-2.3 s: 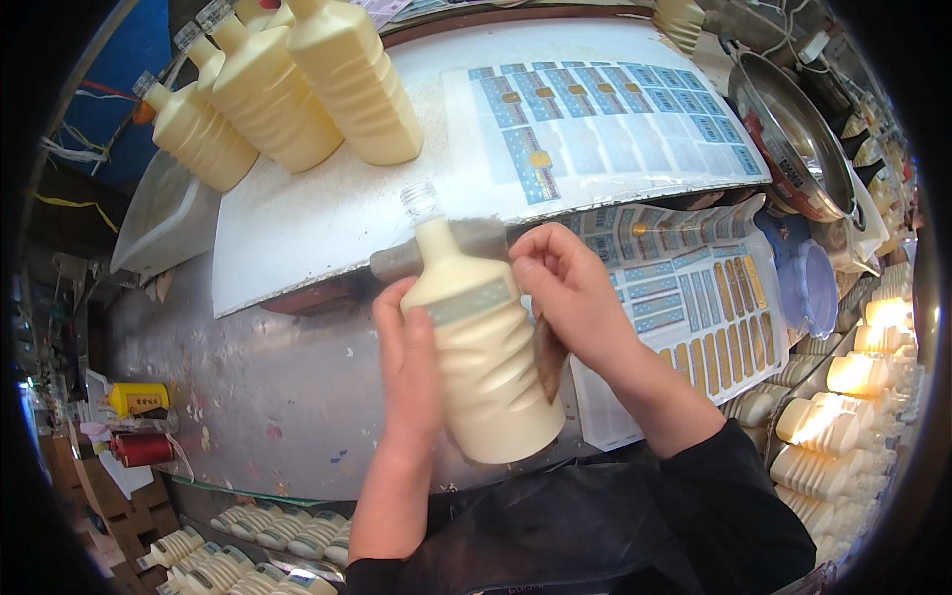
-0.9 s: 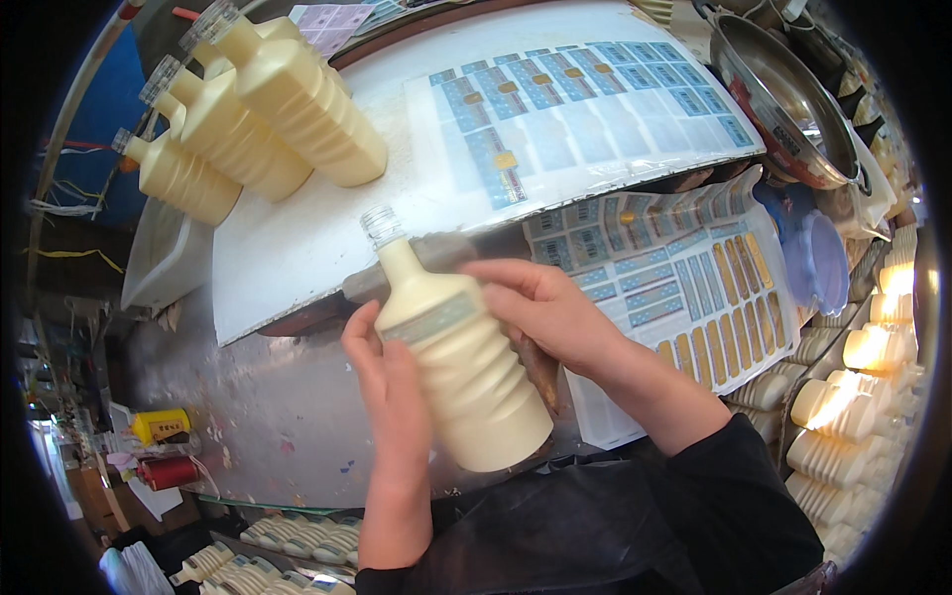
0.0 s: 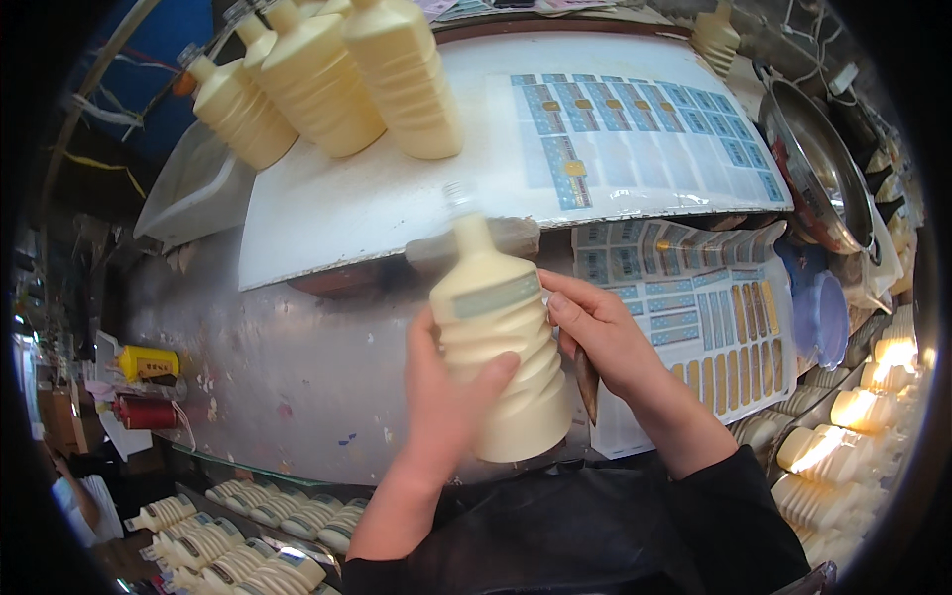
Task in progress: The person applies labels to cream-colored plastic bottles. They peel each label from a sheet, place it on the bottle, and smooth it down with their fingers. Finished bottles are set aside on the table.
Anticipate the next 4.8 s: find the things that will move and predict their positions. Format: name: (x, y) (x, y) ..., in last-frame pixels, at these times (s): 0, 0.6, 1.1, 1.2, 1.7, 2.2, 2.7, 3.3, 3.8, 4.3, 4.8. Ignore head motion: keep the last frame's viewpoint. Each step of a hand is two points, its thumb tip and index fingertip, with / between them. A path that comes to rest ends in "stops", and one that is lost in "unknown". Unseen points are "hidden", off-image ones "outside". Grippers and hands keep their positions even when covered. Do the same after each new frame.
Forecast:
flat brown scraper: (586, 384) (583, 381) (556, 376) (554, 378) (549, 378) (549, 378) (566, 367) (577, 403) (567, 379) (558, 378) (557, 379)
left hand: (508, 355)/(446, 304) (495, 339)/(435, 294) (462, 300)/(448, 280) (460, 299)/(447, 279) (453, 298)/(446, 279) (449, 303)/(443, 278) (439, 316)/(412, 285) (458, 331)/(429, 282) (395, 296)/(429, 273) (419, 293)/(448, 279) (416, 294)/(448, 280)
right hand: (548, 304)/(525, 282) (547, 302)/(538, 269) (503, 298)/(529, 263) (500, 301)/(528, 263) (497, 300)/(528, 264) (496, 300)/(527, 264) (526, 277)/(537, 261) (543, 312)/(518, 288) (520, 289)/(517, 271) (504, 290)/(520, 271) (502, 291)/(521, 272)

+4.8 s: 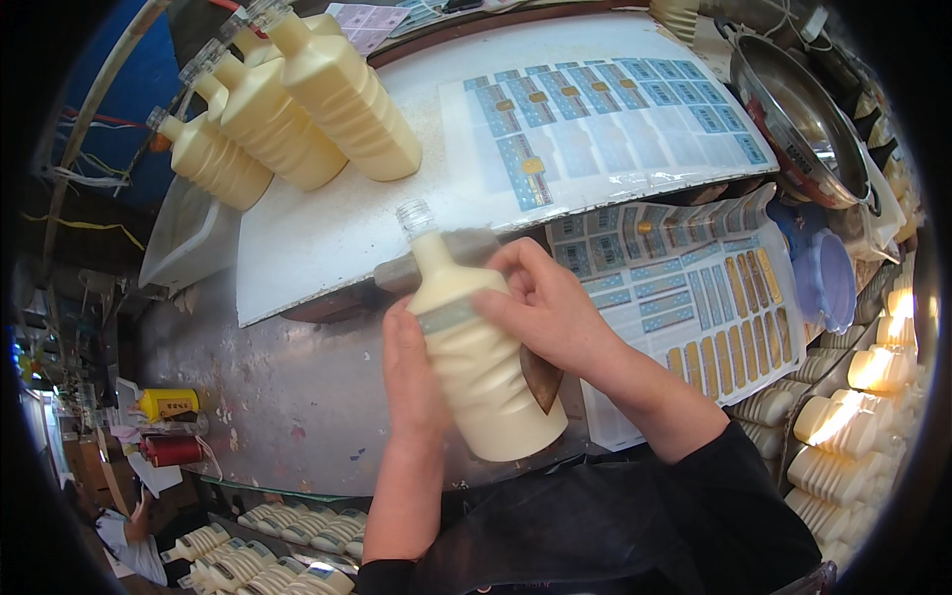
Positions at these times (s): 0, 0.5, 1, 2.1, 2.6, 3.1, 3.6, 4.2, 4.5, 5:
flat brown scraper: (540, 379) (555, 370) (552, 372) (554, 364) (549, 276) (431, 245) (490, 242) (424, 251) (427, 257) (499, 239)
left hand: (394, 313)/(426, 294) (410, 326)/(423, 294) (464, 345)/(420, 301) (413, 313)/(417, 293) (381, 300)/(423, 286) (417, 304)/(426, 289) (466, 349)/(437, 304) (508, 347)/(434, 302) (496, 342)/(425, 301) (412, 310)/(417, 289)
right hand: (472, 301)/(495, 277) (505, 275)/(498, 261) (494, 290)/(500, 272) (493, 281)/(500, 264) (568, 205)/(536, 226) (444, 243)/(446, 196) (510, 229)/(507, 190) (440, 256)/(422, 217) (438, 256)/(428, 222) (518, 234)/(513, 197)

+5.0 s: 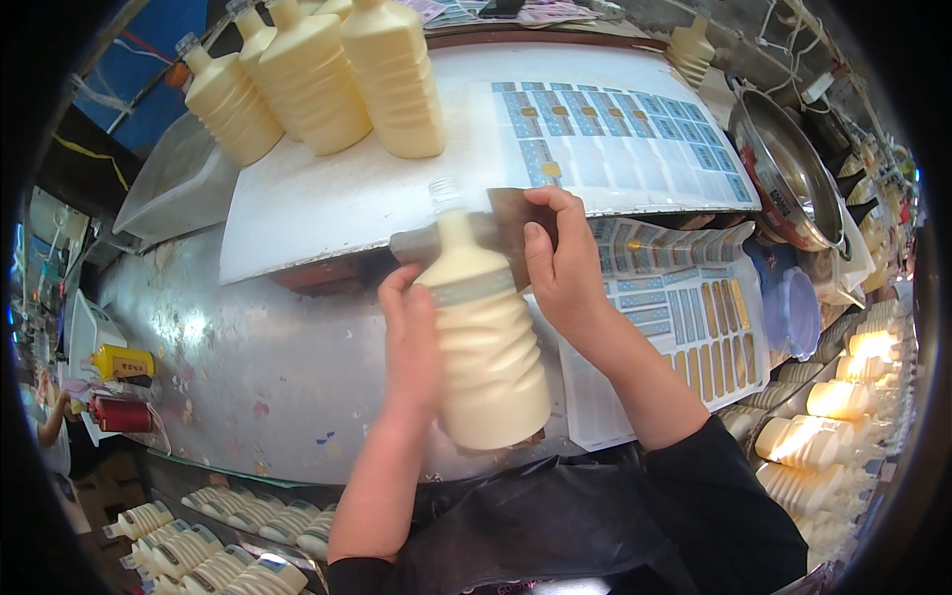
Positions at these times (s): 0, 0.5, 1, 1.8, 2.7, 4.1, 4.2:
flat brown scraper: (512, 229) (509, 225) (484, 226) (479, 229) (475, 287) (582, 316) (594, 304)
left hand: (415, 286)/(417, 269) (498, 362)/(416, 291) (504, 365)/(412, 299) (506, 363)/(441, 278) (491, 360)/(429, 302) (492, 410)/(417, 347) (491, 411)/(417, 347)
right hand: (532, 227)/(531, 193) (526, 226)/(528, 191) (501, 213)/(499, 184) (498, 223)/(491, 184) (513, 320)/(499, 296) (583, 233)/(578, 237) (595, 226)/(591, 227)

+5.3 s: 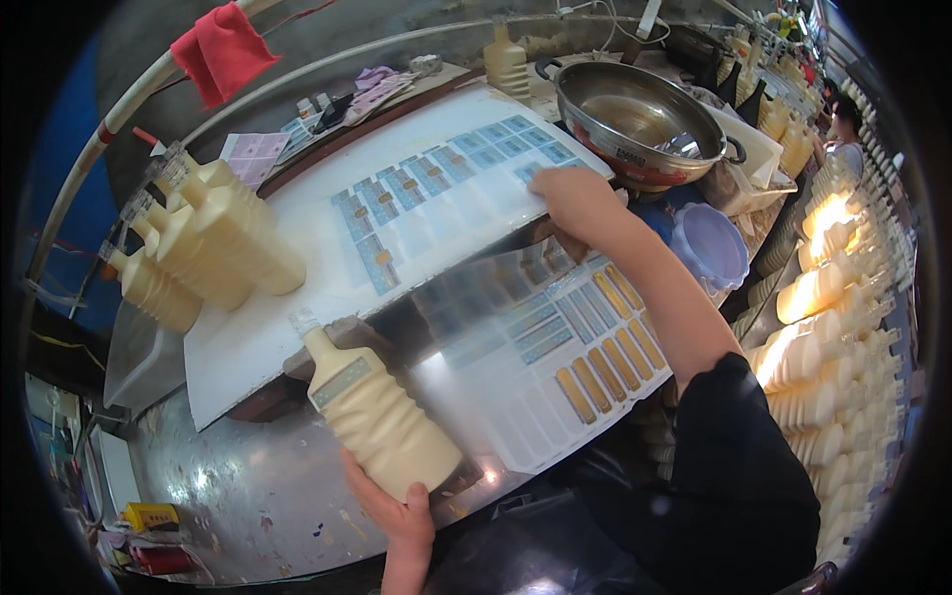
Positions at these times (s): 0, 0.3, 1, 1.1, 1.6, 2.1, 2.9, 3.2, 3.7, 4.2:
flat brown scraper: (571, 244) (557, 246) (529, 364) (523, 383) (493, 478) (485, 485) stops
small blue rectangular label: (530, 176) (530, 189) (415, 467) (416, 466) (423, 456) (415, 460) stops
left hand: (420, 485)/(344, 449) (423, 480)/(348, 451) (395, 487)/(359, 446) (393, 471)/(360, 441) (392, 454)/(351, 438) (389, 456)/(348, 440) (401, 465)/(351, 444) stops
right hand: (553, 197)/(546, 197) (555, 226)/(544, 204) (460, 472)/(440, 473) (464, 465)/(440, 467) (430, 450)/(437, 405) (422, 458)/(434, 406) (425, 473)/(426, 423) (423, 472)/(427, 421) (428, 459)/(427, 417) (426, 462)/(424, 420)

